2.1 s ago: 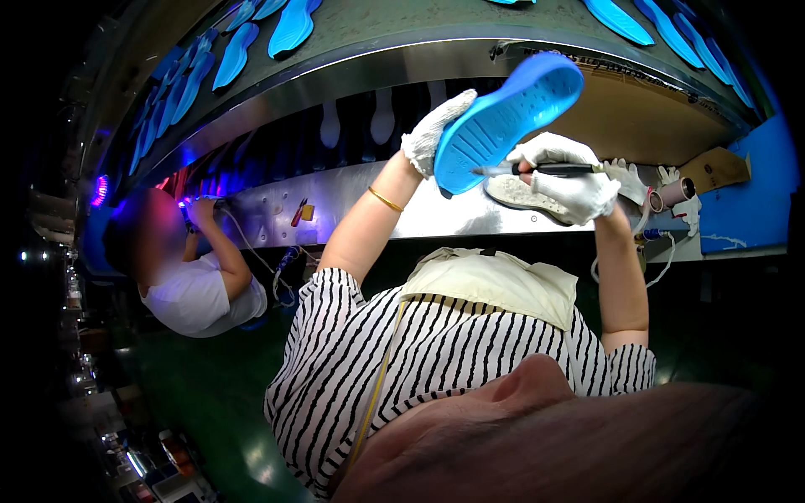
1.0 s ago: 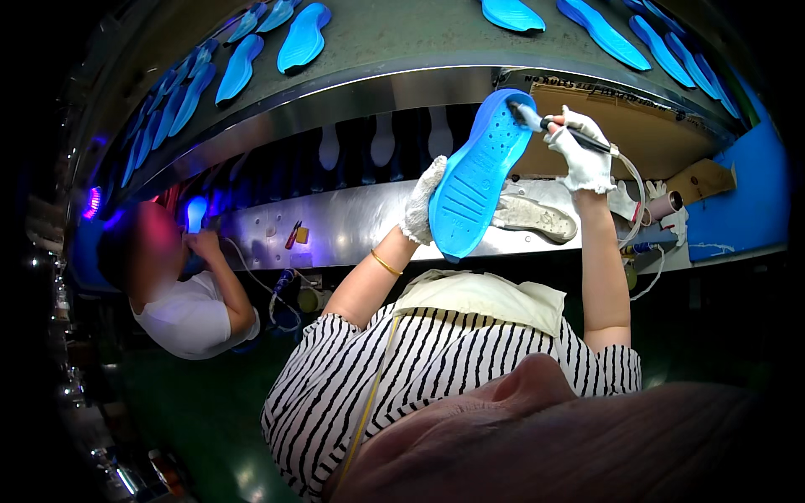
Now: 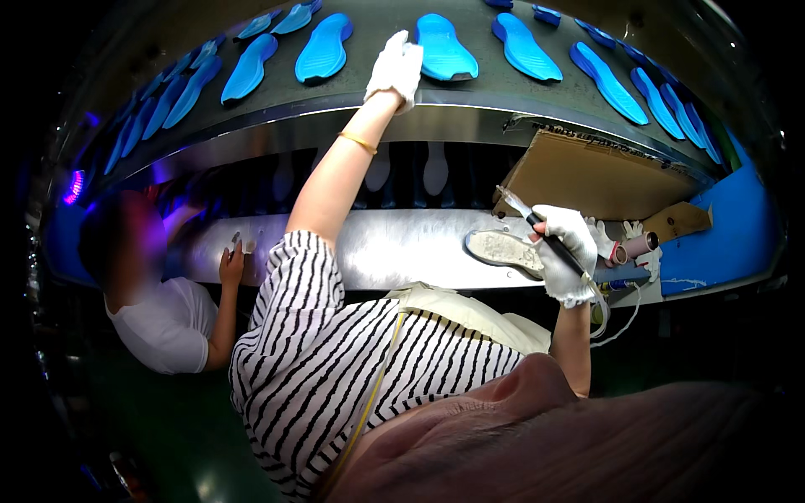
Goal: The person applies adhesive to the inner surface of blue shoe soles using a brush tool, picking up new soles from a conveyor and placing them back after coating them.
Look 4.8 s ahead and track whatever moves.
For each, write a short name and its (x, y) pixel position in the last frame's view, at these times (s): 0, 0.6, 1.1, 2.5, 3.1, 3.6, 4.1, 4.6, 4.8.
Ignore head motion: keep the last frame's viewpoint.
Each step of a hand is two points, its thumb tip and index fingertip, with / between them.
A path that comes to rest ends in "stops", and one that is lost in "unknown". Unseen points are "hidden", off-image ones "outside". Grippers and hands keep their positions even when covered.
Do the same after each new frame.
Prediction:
adhesive brush with hose: (547, 236) (517, 223) (520, 226) (507, 259) (503, 263) (502, 251) (503, 257) (505, 240) (508, 244)
blue shoe sole: (324, 48) (312, 68) (398, 265) (469, 240) (436, 185) (458, 169) (481, 188) (460, 195) (456, 193)
left hand: (422, 51)/(413, 37) (312, 109)/(302, 101) (336, 160)/(403, 159) (433, 201)/(483, 215) (379, 179)/(464, 162) (410, 176)/(482, 154) (483, 162)/(490, 174) (467, 160)/(469, 172) (463, 159)/(465, 171)
right hand: (535, 235)/(542, 228) (507, 226)/(513, 211) (506, 228)/(511, 211) (493, 261)/(497, 251) (485, 270)/(489, 260) (494, 260)/(495, 246) (488, 264)/(487, 256) (497, 253)/(498, 245) (496, 252)/(498, 246)

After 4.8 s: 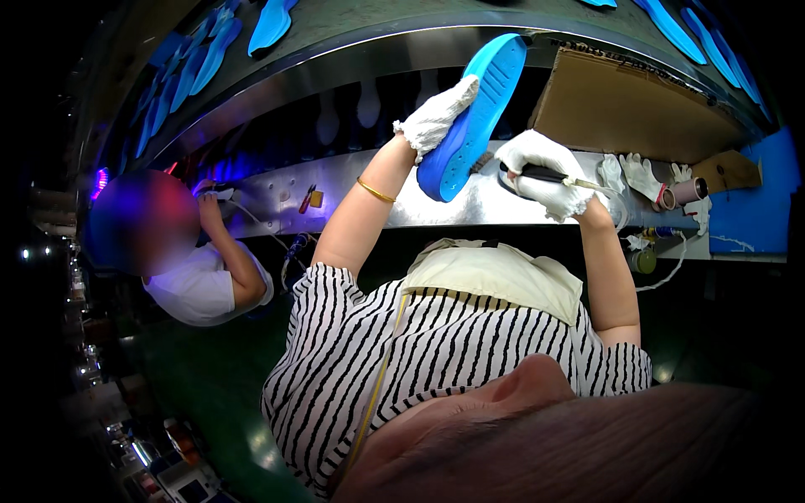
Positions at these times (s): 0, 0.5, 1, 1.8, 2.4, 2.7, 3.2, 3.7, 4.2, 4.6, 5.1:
adhesive brush with hose: (531, 171) (539, 162) (538, 164) (522, 192) (539, 177) (532, 186) (517, 198) (525, 193) (529, 183) (550, 177) (611, 135)
blue shoe sole: (474, 118) (440, 160) (494, 169) (466, 139) (489, 125) (472, 103) (465, 90) (481, 88) (518, 135) (518, 143) (519, 145)
left hand: (475, 81)/(486, 96) (406, 125)/(451, 127) (446, 128)/(502, 127) (408, 105)/(472, 101) (426, 116)/(501, 107) (410, 111)/(479, 87) (402, 95)/(478, 71) (419, 74)/(493, 74) (486, 90)/(509, 115) (498, 99)/(517, 125) (491, 98)/(528, 127)
right hand: (519, 180)/(518, 172) (523, 166)/(530, 151) (524, 167)/(527, 154) (505, 198)/(508, 185) (527, 180)/(529, 169) (515, 184)/(518, 177) (504, 202)/(505, 191) (514, 202)/(518, 191) (519, 201)/(517, 188) (536, 189)/(535, 181) (600, 134)/(603, 123)

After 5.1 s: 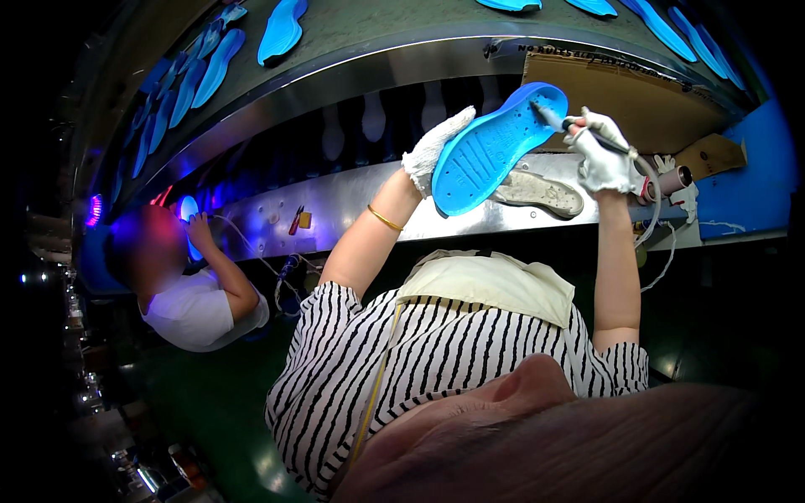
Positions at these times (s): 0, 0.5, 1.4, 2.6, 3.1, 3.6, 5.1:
adhesive brush with hose: (585, 131) (528, 209) (590, 148) (557, 162) (530, 160) (490, 128) (479, 175)
blue shoe sole: (496, 147) (483, 132) (442, 42) outside stops
blue shoe sole: (283, 31) (283, 31) (283, 31) (315, 10) (395, 201) (453, 181) (408, 153)
left hand: (468, 107)/(505, 132) (450, 99)/(491, 116) (385, 22)/(470, 22) (306, 23)/(300, 11) (340, 114)/(398, 108) (398, 137)/(451, 122) (368, 148)/(444, 129)
right hand: (574, 131)/(576, 120) (525, 213)/(518, 211) (578, 147)/(586, 136) (543, 165)/(550, 153) (518, 162)/(523, 144) (470, 135)/(476, 117) (468, 180)/(470, 171)

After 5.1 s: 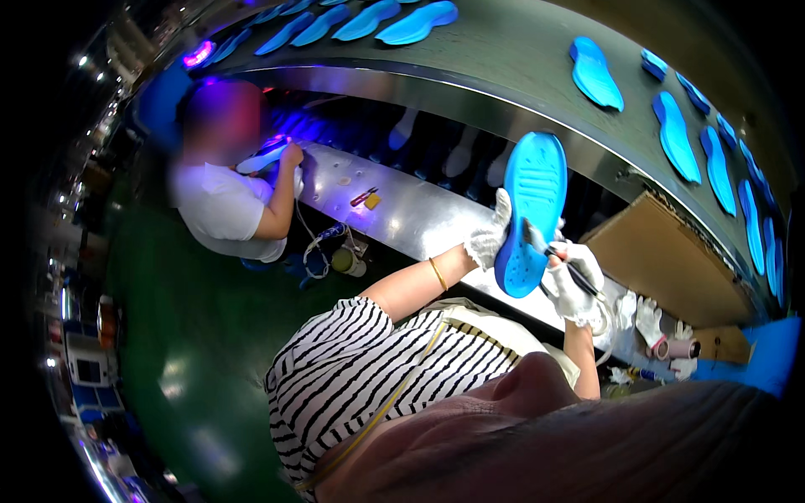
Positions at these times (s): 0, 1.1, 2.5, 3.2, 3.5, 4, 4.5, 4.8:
adhesive brush with hose: (565, 263) (560, 272) (597, 270) (582, 271) (560, 279) (588, 269) (582, 275) (574, 276)
blue shoe sole: (531, 214) (568, 199) (528, 184) (550, 256) (547, 236) (559, 221) (576, 193) (580, 193)
left hand: (500, 187)/(557, 210) (536, 188)/(577, 193) (509, 135)/(555, 169) (537, 207)/(567, 229) (528, 191)/(567, 214) (516, 180)/(573, 204) (530, 174)/(581, 189) unknown
right hand: (554, 261)/(560, 256) (554, 278)/(559, 272) (588, 274)/(597, 263) (573, 267)/(581, 256) (550, 279)/(559, 264) (577, 267)/(581, 259) (568, 273)/(574, 266) (558, 278)/(564, 270)

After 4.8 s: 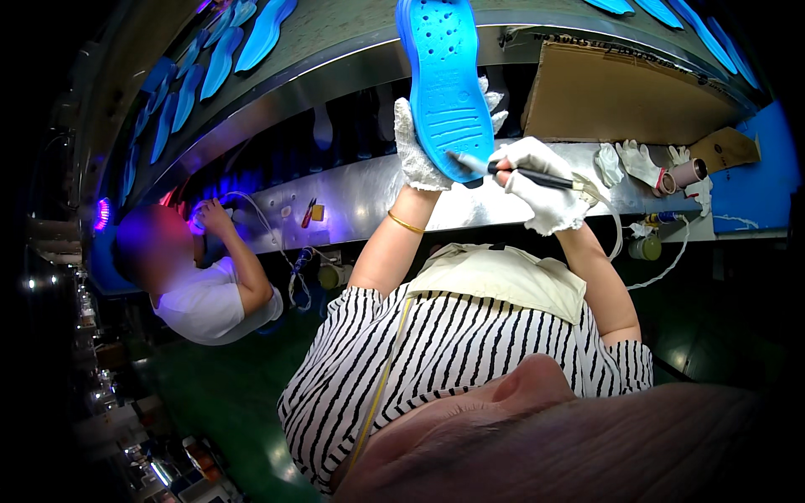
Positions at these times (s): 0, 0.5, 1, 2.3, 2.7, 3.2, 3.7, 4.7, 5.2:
adhesive brush with hose: (516, 172) (525, 179) (517, 177) (504, 191) (588, 100) (528, 137) (555, 161) (487, 172) (540, 178)
blue shoe sole: (460, 90) (464, 84) (512, 116) (493, 109) (500, 138) (474, 111) hidden hidden hidden
blue shoe sole: (267, 31) (267, 31) (267, 31) (267, 31) (267, 31) (267, 31) (267, 31) (270, 42) (312, 179)
right hand: (500, 183)/(501, 173) (514, 190)/(515, 178) (512, 194)/(505, 184) (495, 193)/(493, 184) (568, 105)/(571, 95) (531, 149)/(526, 137) (553, 168)/(558, 159) (475, 180)/(474, 167) (526, 184)/(528, 171)

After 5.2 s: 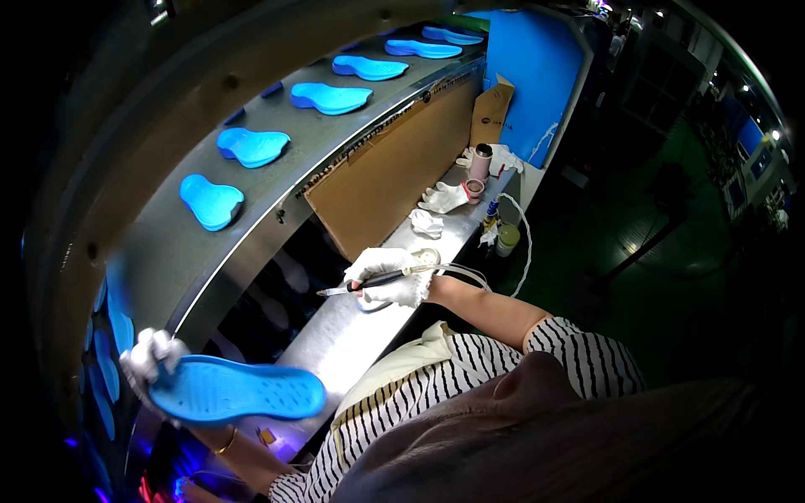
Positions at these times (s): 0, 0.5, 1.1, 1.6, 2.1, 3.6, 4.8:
adhesive brush with hose: (371, 282) (388, 274) (331, 293) (353, 285) (403, 287) (363, 315) (371, 293)
blue shoe sole: (237, 390) (317, 355) (343, 325) (347, 325) (366, 306) (289, 298) (312, 301)
left hand: (127, 349)/(152, 377) (257, 352)/(295, 313) (289, 323)/(318, 291) (291, 327)/(316, 300) (308, 297)/(332, 275) (262, 337)/(287, 278) (286, 277)/(303, 275)
right hand: (368, 293)/(360, 285) (375, 290)/(370, 277) (322, 304)/(317, 290) (348, 302)/(342, 293) (395, 300)/(388, 289) (367, 327)/(359, 322) (372, 305)/(366, 301)

